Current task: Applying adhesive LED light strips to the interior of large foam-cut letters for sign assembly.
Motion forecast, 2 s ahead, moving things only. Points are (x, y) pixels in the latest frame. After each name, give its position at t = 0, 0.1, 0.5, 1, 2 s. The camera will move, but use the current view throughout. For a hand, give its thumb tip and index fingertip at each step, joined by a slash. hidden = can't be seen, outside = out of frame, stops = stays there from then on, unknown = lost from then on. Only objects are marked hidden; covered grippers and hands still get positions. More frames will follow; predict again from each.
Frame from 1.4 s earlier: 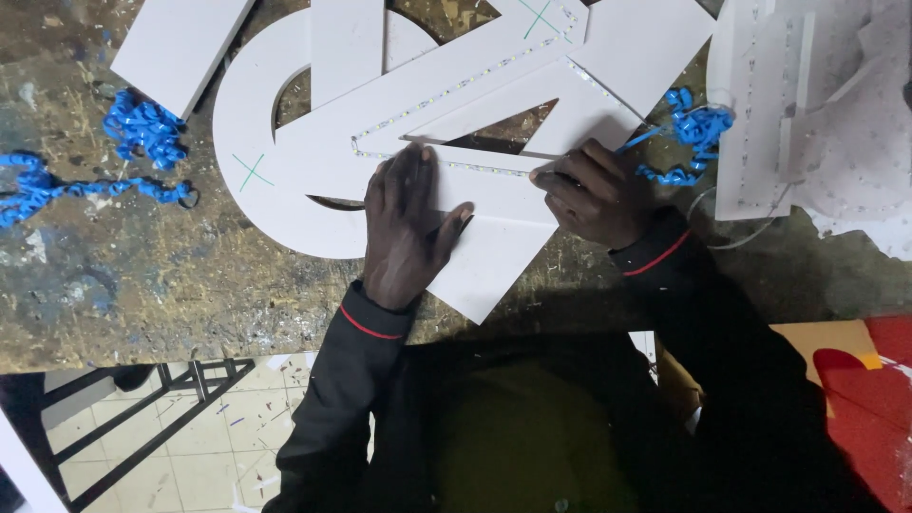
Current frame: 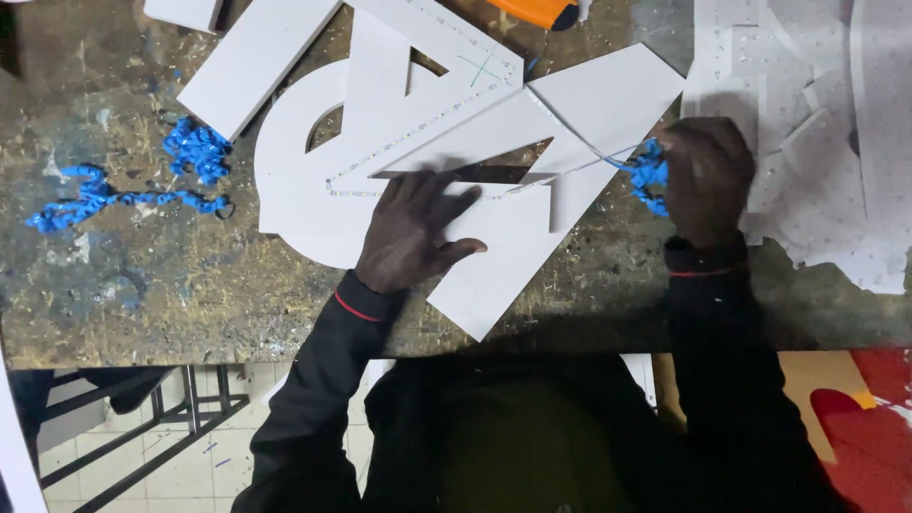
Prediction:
white zigzag foam letter: (425, 123) (431, 122) (429, 120) (381, 144) (393, 139)
white LED light strip: (534, 182) (554, 185) (542, 185) (489, 178) (513, 172)
left hand: (491, 252)/(480, 192) (500, 251)/(490, 197) (512, 245)/(503, 189) (486, 235)/(467, 188) (513, 225)/(505, 173)
right hand: (671, 134)/(656, 135) (723, 144)/(700, 139) (580, 186)/(562, 167) (524, 173)/(508, 173) (522, 172)/(521, 169)

